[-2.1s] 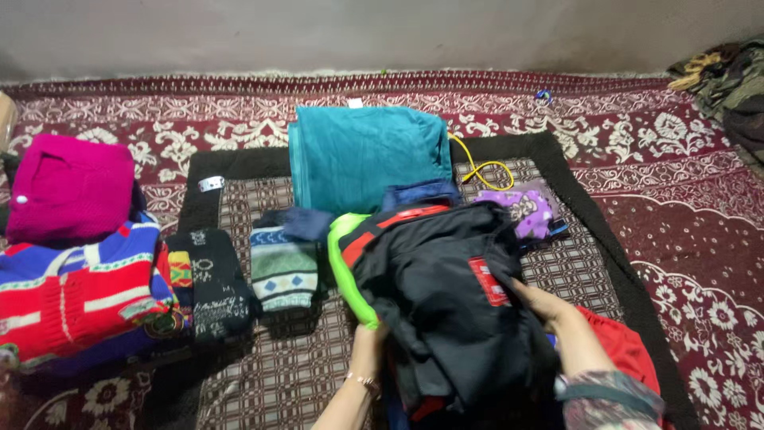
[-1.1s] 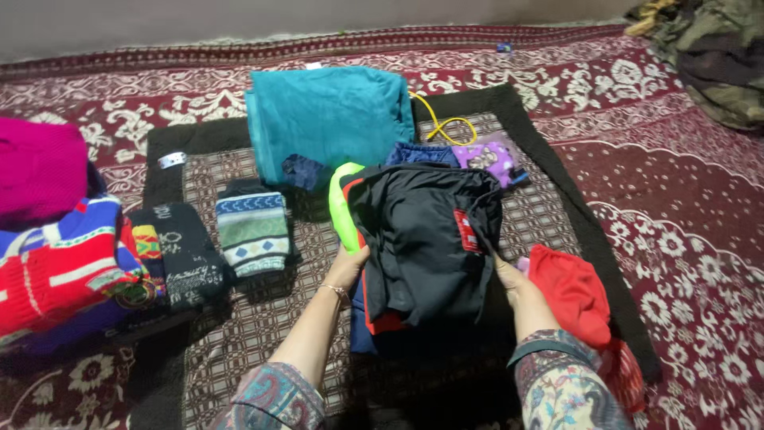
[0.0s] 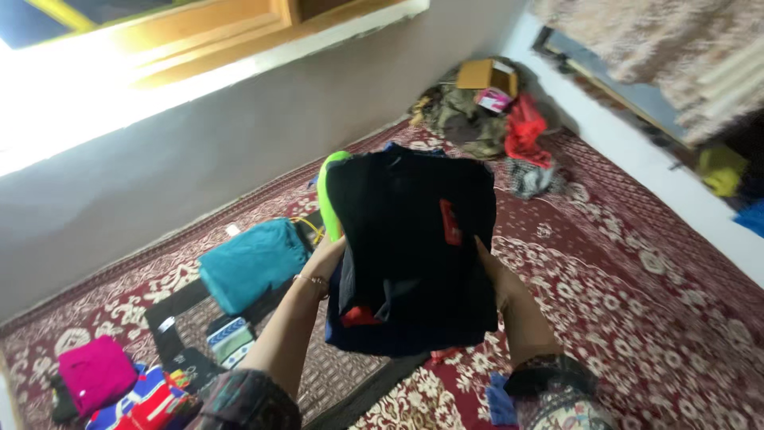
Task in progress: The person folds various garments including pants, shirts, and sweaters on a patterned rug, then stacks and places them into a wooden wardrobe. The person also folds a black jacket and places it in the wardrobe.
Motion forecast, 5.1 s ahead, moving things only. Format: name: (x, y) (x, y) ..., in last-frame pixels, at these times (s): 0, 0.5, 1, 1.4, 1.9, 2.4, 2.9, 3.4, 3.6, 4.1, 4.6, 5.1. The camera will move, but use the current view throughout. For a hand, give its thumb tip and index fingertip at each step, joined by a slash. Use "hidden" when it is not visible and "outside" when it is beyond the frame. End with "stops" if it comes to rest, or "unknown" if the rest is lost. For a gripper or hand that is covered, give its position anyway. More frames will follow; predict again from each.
stack of folded jackets with black one on top: (411, 248) (578, 243) (696, 208) (762, 180) outside outside outside outside outside outside outside outside
left hand: (359, 225)/(356, 204) (519, 209)/(515, 201) (656, 158)/(644, 163) (731, 126)/(723, 140) outside outside outside outside outside outside outside outside
right hand: (477, 235)/(455, 248) (677, 247)/(627, 268) outside/(731, 249) outside outside outside outside outside outside outside outside outside

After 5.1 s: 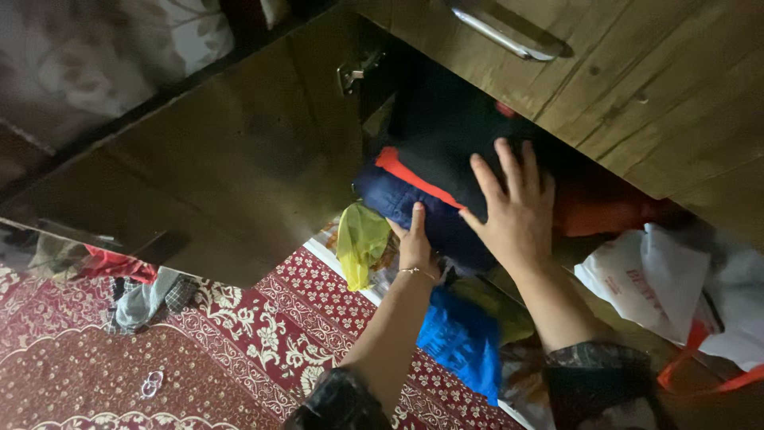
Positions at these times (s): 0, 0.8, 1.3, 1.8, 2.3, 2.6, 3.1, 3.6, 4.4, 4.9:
stack of folded jackets with black one on top: (448, 155) (467, 141) (445, 139) (458, 115) (445, 91) (468, 104) (455, 98) (499, 74) (490, 59) (476, 75)
left hand: (416, 206)/(389, 216) (430, 196)/(411, 201) (437, 178)/(406, 195) (463, 134)/(419, 166) (489, 109)/(478, 107) (465, 133)/(467, 143) (448, 89)/(421, 114) (533, 121)/(493, 49) (511, 112)/(495, 34) (482, 138)/(470, 64)
right hand: (464, 211)/(474, 156) (493, 217)/(491, 177) (457, 189)/(477, 123) (508, 116)/(545, 79) (504, 120)/(517, 93) (479, 173)/(478, 163) (500, 142)/(509, 140) (594, 25)/(591, 33) (521, 69)/(537, 14) (506, 93)/(510, 44)

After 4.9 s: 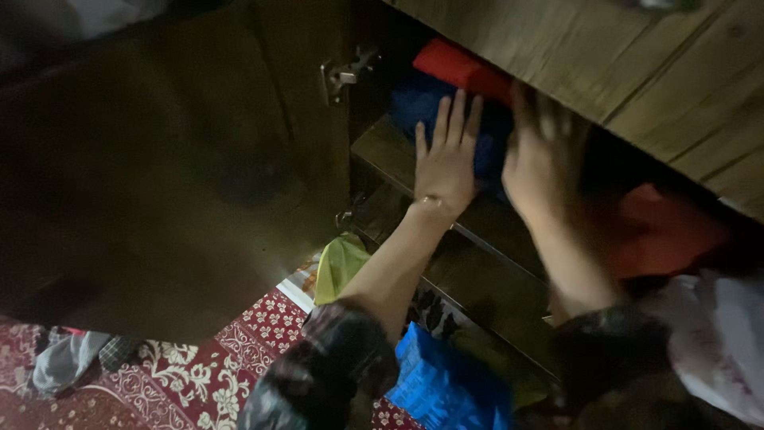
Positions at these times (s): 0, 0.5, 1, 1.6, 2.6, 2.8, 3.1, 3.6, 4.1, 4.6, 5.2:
stack of folded jackets with black one on top: (483, 113) (589, 219) (589, 219) hidden hidden hidden hidden hidden hidden hidden hidden
left hand: (483, 182)/(475, 102) (405, 275)/(401, 216) outside unknown
right hand: (513, 137)/(521, 85) (431, 273)/(419, 222) outside unknown

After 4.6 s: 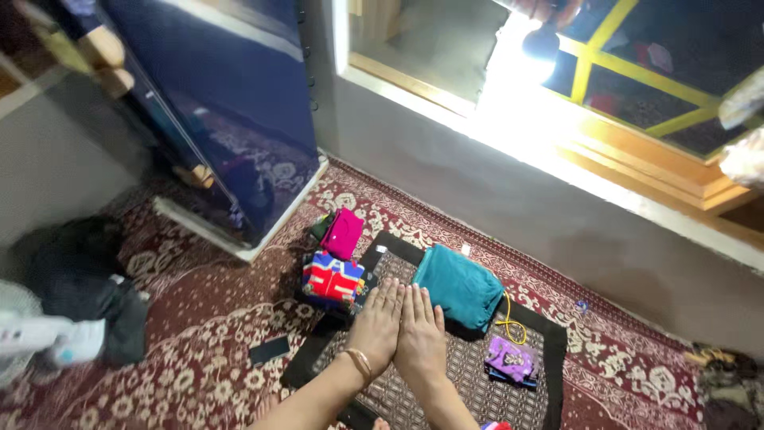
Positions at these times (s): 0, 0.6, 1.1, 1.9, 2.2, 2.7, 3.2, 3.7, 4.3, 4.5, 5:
red, white and blue zip sweater: (333, 278) (333, 278) (333, 278) (333, 278) (335, 286) (334, 282) (422, 313) (428, 362) (413, 363) stops
left hand: (396, 320)/(400, 285) (374, 329)/(387, 306) (381, 330)/(390, 313) (348, 307)/(355, 279) (321, 307)/(332, 279) (321, 290)/(330, 279) (416, 315)/(424, 305) (413, 383)/(427, 363) (399, 335)/(409, 317) (360, 303)/(371, 285) (333, 291)/(342, 280)
right hand: (405, 328)/(410, 288) (376, 336)/(392, 314) (385, 331)/(395, 315) (353, 303)/(359, 281) (334, 312)/(335, 283) (339, 296)/(337, 281) (426, 325)/(428, 314) (424, 388)/(432, 369) (404, 337)/(413, 324) (361, 312)/(365, 294) (348, 301)/(347, 292)

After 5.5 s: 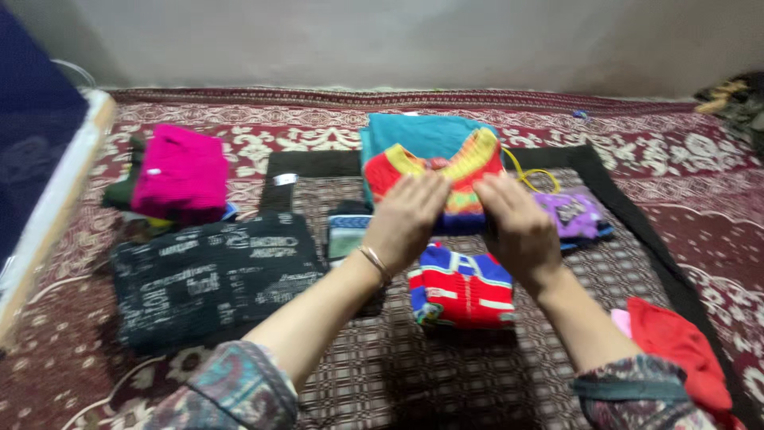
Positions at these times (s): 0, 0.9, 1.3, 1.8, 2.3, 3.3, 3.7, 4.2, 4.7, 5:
red sweater vest with yellow collar: (436, 179) (473, 277) (477, 284) (483, 292) stops
green, blue and white patterned knit garment: (349, 239) (349, 239) (349, 239) (349, 239) (363, 248) (503, 249) (516, 249) (529, 261) (522, 286) (515, 285)
small folded black pants: (349, 208) (349, 208) (349, 208) (349, 208) (357, 208) (465, 229) (462, 242) (415, 220) (469, 262) (461, 272)
left hand: (424, 216)/(441, 183) (434, 275)/(415, 261) (437, 283)/(406, 267) (376, 238)/(349, 214) (349, 231)/(347, 240) (467, 227)/(475, 231) (455, 233)/(468, 241) (398, 214)/(412, 216) (454, 254)/(460, 255) (447, 265)/(443, 255)
right hand: (488, 220)/(479, 188) (497, 291)/(507, 291) (511, 291)/(518, 300) (448, 241)/(457, 222) (368, 247)/(365, 244) (519, 240)/(506, 230) (542, 241)/(522, 230) (553, 251)/(540, 243) (526, 273)/(521, 272) (522, 274)/(520, 274)

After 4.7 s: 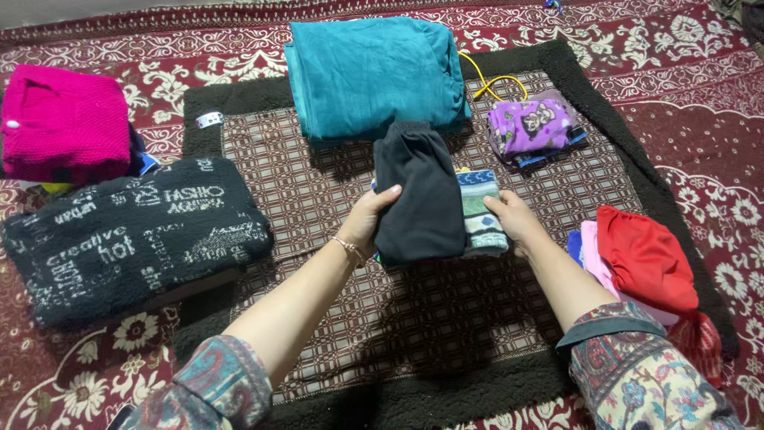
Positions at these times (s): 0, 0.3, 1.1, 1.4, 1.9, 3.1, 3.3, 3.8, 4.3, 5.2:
green, blue and white patterned knit garment: (480, 213) (473, 212) (461, 209) stops
stack of folded clothes with magenta sweater on top: (66, 125) (66, 125) (66, 125) (66, 125) (66, 125) (66, 125) (66, 125) (56, 134) (73, 141) (226, 59)
left hand: (398, 188)/(409, 188) (398, 201)/(395, 190) (437, 223)/(430, 178) (441, 231)/(436, 190) (440, 225)/(430, 181) (127, 146)/(102, 98) (115, 120)/(87, 82) (40, 165)/(10, 136) (43, 172)/(24, 142) (147, 87)/(130, 19)
right hand: (486, 198)/(482, 199) (482, 200)/(481, 201) (462, 197)/(467, 167) (450, 210)/(454, 181) (453, 198)/(460, 166) (133, 142)/(135, 112) (149, 140)/(160, 114) (177, 125)/(179, 138) (114, 129)/(104, 147) (279, 92)/(247, 76)

